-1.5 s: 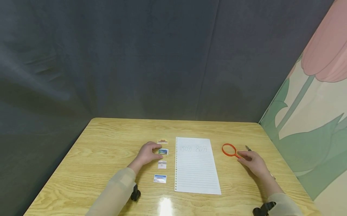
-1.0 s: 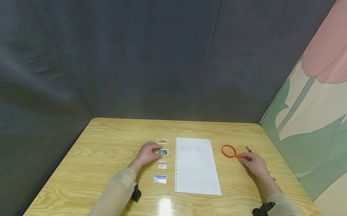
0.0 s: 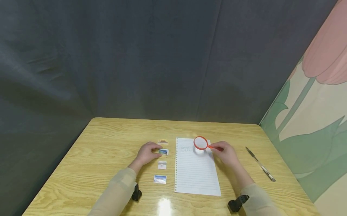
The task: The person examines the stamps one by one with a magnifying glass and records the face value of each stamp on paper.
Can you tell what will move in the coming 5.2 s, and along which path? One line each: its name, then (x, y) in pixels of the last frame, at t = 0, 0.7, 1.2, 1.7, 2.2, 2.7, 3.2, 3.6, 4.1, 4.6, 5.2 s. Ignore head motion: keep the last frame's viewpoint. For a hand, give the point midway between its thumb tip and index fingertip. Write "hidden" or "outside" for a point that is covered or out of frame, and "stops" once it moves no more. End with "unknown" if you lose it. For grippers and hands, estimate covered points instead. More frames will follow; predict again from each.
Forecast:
orange magnifying glass: (205, 145) (176, 151) (170, 152) (170, 152) (172, 152) (169, 152) (171, 152) (174, 152) (197, 152) (222, 151) (235, 155)
left hand: (166, 151) (165, 152) (164, 152) (164, 153) (165, 152) (164, 153) (165, 152) (166, 153) (165, 149) (176, 156) (185, 172)
right hand: (215, 149) (185, 152) (179, 154) (179, 153) (180, 153) (178, 153) (180, 153) (182, 153) (206, 154) (230, 154) (242, 158)

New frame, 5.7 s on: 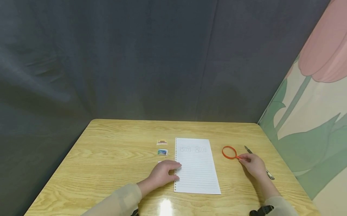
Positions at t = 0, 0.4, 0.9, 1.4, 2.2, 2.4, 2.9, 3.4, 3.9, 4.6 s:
black and clear pen: (248, 150) (248, 150) (257, 160) (257, 160) (256, 158) (252, 158) (236, 155) (219, 159) (206, 159) (205, 154)
left hand: (184, 172) (184, 173) (184, 173) (183, 174) (183, 174) (185, 173) (193, 177) (190, 178) stops
right hand: (243, 159) (250, 154) (255, 152) (256, 154) (255, 151) (251, 147) (233, 145) (216, 148) (206, 149) (197, 149)

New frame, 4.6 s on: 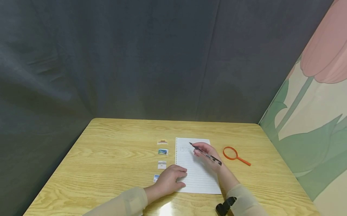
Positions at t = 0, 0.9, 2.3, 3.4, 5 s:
black and clear pen: (205, 154) (200, 152) (195, 155) (197, 156) (200, 156)
right hand: (198, 149) (193, 155) (190, 159) (191, 160) (194, 159)

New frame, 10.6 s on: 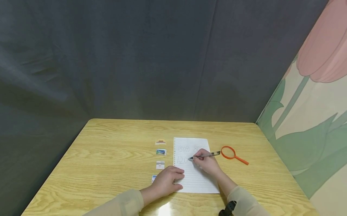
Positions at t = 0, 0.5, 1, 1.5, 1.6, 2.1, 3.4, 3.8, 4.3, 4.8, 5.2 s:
black and clear pen: (204, 156) (207, 156) (205, 156) (206, 156) (206, 156) (207, 158) (212, 163) (206, 160) (218, 163) (243, 160) (254, 162)
right hand: (198, 159) (201, 159) (199, 160) (200, 160) (200, 160) (201, 162) (209, 155) (212, 150) (220, 151) (244, 148) (252, 150)

